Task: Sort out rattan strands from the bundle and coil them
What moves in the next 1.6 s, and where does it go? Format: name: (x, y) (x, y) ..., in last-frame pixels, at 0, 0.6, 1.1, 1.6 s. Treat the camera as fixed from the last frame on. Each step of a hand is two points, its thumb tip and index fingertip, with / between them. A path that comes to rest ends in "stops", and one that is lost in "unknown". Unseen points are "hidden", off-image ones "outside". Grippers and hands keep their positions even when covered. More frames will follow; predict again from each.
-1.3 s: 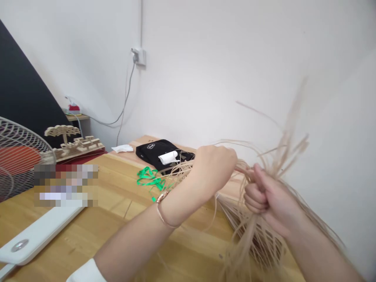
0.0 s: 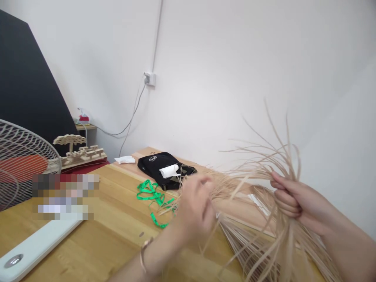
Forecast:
loose bunch of rattan strands: (286, 196) (292, 194) (315, 183) (317, 155)
left hand: (216, 208)/(225, 193) (224, 198)/(200, 161) (216, 192)/(207, 197) (206, 193)/(189, 202)
right hand: (271, 170)/(286, 193) (270, 168)/(290, 193) (303, 156)/(323, 188) (341, 140)/(370, 171)

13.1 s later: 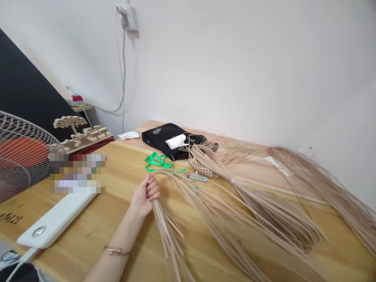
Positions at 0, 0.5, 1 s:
left hand: (150, 176)/(147, 184) (159, 177)/(154, 190) (163, 183)/(157, 197)

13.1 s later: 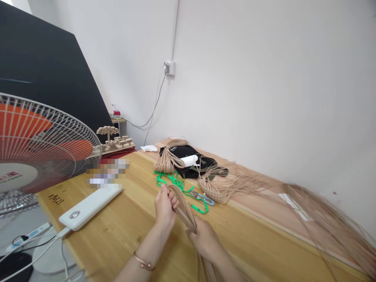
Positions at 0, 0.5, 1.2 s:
loose bunch of rattan strands: (182, 205) (173, 217) (178, 224)
left hand: (164, 180)/(167, 195) (152, 204)/(145, 200) (176, 222)/(182, 223)

